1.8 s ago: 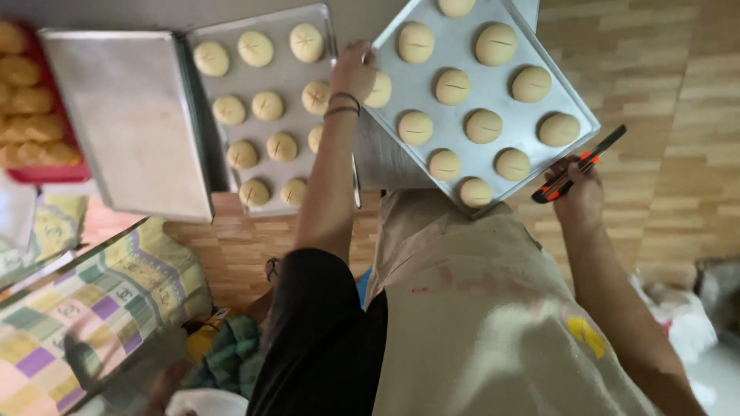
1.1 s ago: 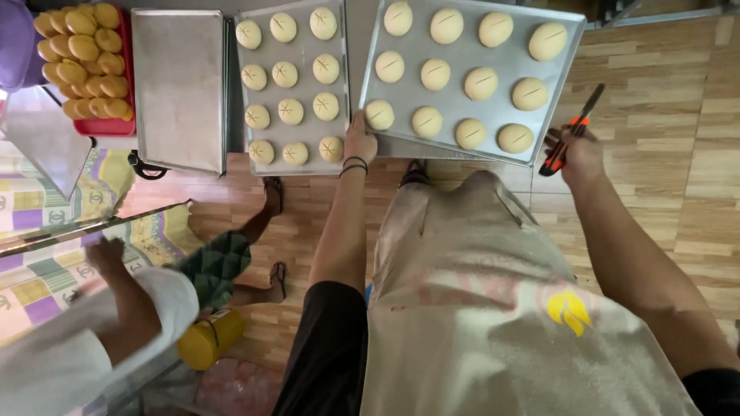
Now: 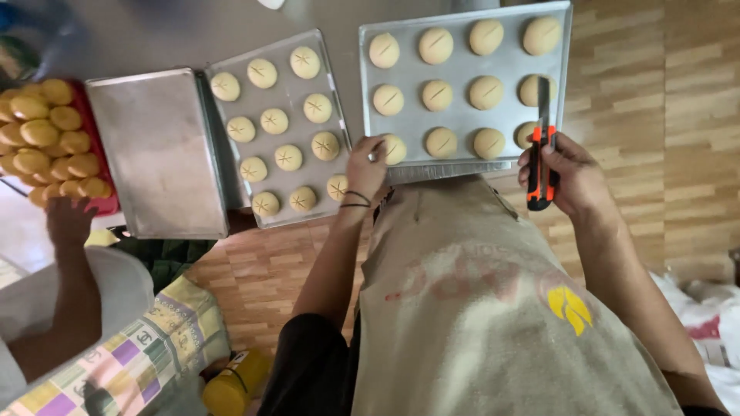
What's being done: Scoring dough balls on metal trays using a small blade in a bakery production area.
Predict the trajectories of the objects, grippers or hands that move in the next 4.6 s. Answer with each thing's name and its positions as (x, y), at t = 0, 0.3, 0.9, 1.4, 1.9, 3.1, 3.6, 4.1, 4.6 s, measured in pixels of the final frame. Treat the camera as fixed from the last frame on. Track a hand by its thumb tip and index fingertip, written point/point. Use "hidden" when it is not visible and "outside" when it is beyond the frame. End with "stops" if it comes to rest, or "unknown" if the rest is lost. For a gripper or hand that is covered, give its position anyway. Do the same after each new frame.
orange and black utility knife: (542, 150) (521, 154) (541, 170) (542, 175) (544, 182) (541, 175) (547, 174) (603, 165) (434, 163)
left hand: (386, 145)/(387, 141) (486, 132)/(483, 109) (539, 144)/(554, 124) (519, 130)/(533, 109) (494, 115)/(518, 103) (518, 148)/(527, 149) (408, 155)/(411, 148) (401, 224)/(416, 203) (390, 162)/(372, 125)
right hand: (543, 147)/(530, 136) (523, 154)/(510, 144) (547, 175)/(528, 167) (546, 181)/(526, 172) (549, 187)/(529, 178) (546, 195)/(551, 160) (547, 196)/(552, 161) (598, 173)/(589, 160) (437, 172)/(436, 156)

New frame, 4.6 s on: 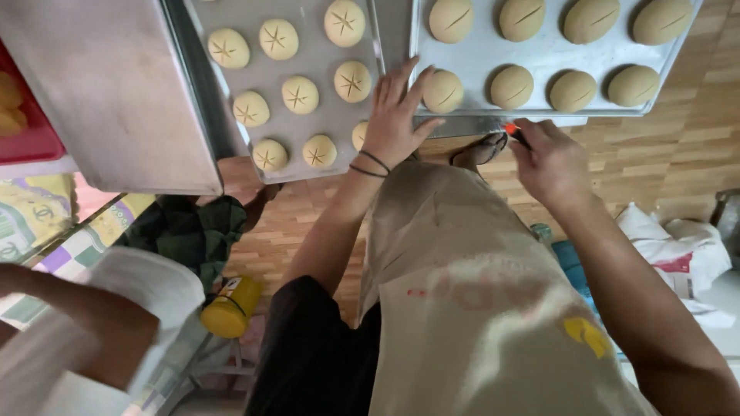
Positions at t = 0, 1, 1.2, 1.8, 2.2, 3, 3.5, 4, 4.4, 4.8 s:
orange and black utility knife: (513, 131) (513, 96) (486, 47) (530, 41) outside outside (545, 21) (583, 85) (529, 96) (599, 125)
left hand: (447, 121)/(433, 69) (455, 85)/(443, 14) (458, 58)/outside (463, 28)/outside outside outside (530, 39)/(543, 3) (525, 85)/(557, 10) (516, 97)/(517, 82) (546, 128)/(569, 74)
right hand: (515, 144)/(517, 122) (521, 111)/(516, 92) (495, 64)/(493, 46) (536, 56)/(534, 37) outside outside (552, 34)/(552, 18) (587, 97)/(583, 86) (538, 109)/(537, 97) (603, 138)/(606, 127)

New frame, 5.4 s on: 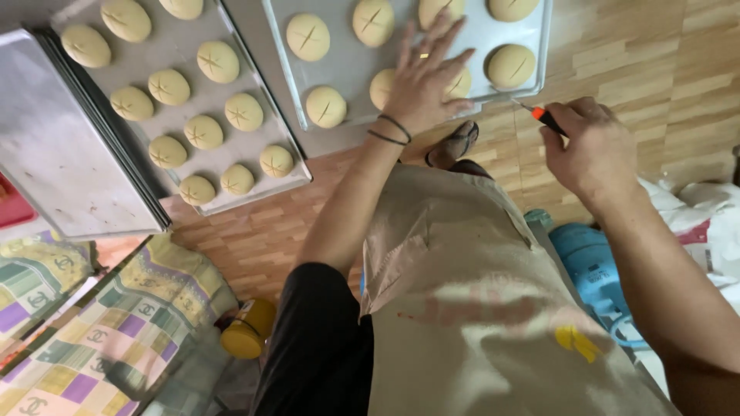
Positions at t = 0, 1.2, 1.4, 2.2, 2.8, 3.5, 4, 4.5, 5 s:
orange and black utility knife: (542, 116) outside outside outside outside (544, 73) (679, 142) (579, 205) (596, 128)
metal tray of dough balls: (407, 16) (407, 16) (407, 16) (407, 16) (407, 16) (407, 16) (407, 16) outside (401, 21)
left hand: (469, 104)/(471, 50) outside outside outside (531, 13)/outside (534, 90)/(541, 59) (497, 64)/(488, 16) (294, 86)/(289, 73) (339, 149)/(338, 145)
right hand: (547, 129)/(545, 111) outside outside outside (550, 4)/outside (553, 84)/(550, 65) (680, 155)/(680, 137) (568, 214)/(567, 210) (582, 135)/(582, 131)

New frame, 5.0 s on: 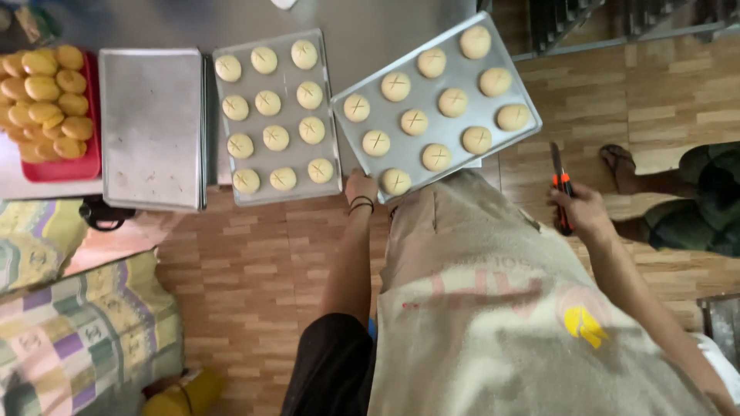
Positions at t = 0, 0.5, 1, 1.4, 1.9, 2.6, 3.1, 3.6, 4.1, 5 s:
orange and black utility knife: (562, 188) (554, 173) (498, 173) (475, 164) (521, 169) (421, 152) (435, 152) (375, 142) (419, 148) (419, 107)
left hand: (370, 176)/(369, 176) (426, 188)/(421, 187) (463, 176)/(454, 145) (469, 176)/(463, 162) (466, 175)/(455, 144) (418, 158)/(417, 150) (407, 156)/(397, 126) (382, 146)/(378, 143) (381, 152)/(380, 133) (386, 105)/(389, 92)
right hand: (552, 191)/(552, 191) (549, 179)/(549, 176) (504, 176)/(500, 165) (482, 170)/(478, 162) (527, 175)/(522, 160) (429, 157)/(427, 149) (442, 160)/(437, 148) (382, 148)/(380, 139) (425, 154)/(419, 143) (431, 115)/(422, 101)

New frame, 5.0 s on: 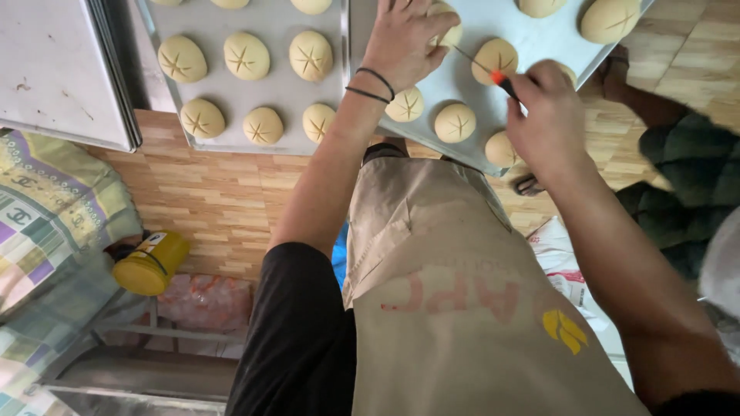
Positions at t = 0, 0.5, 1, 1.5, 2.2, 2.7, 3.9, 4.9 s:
orange and black utility knife: (501, 80) (522, 84) (581, 114) (580, 98) (667, 100) (649, 22) outside outside
left hand: (444, 47)/(455, 24) (508, 85)/(512, 62) (503, 79)/(514, 52) (568, 100)/(567, 85) (591, 89)/(615, 13) (632, 28)/(638, 10) outside outside
right hand: (514, 99)/(510, 75) (534, 101)/(533, 78) (589, 126)/(588, 108) (591, 110)/(590, 99) (672, 116)/(675, 99) (658, 41)/(663, 26) (588, 14)/outside outside

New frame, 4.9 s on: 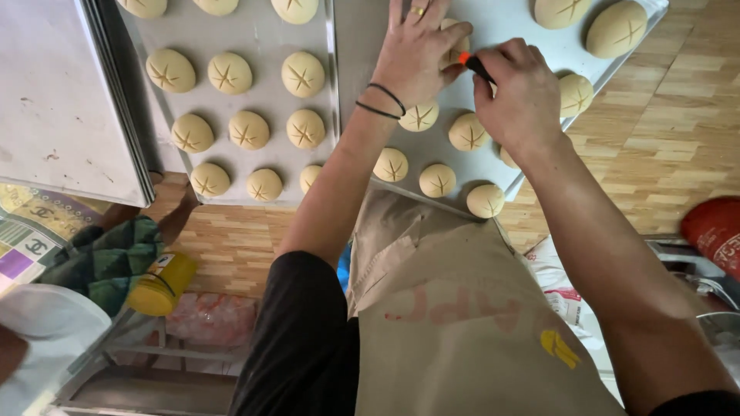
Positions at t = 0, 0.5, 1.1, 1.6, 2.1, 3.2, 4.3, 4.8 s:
orange and black utility knife: (469, 61) (466, 60) (551, 115) outside (553, 0) (681, 60) (738, 107) (608, 217)
left hand: (464, 64)/(464, 33) (452, 56)/(451, 45) (459, 71)/(466, 29) outside unknown
right hand: (479, 76)/(478, 55) (476, 76)/(472, 55) (559, 131)/(557, 108) (532, 4)/outside (561, 19)/outside (687, 73)/(686, 51) outside/(739, 108) (598, 227)/(595, 215)

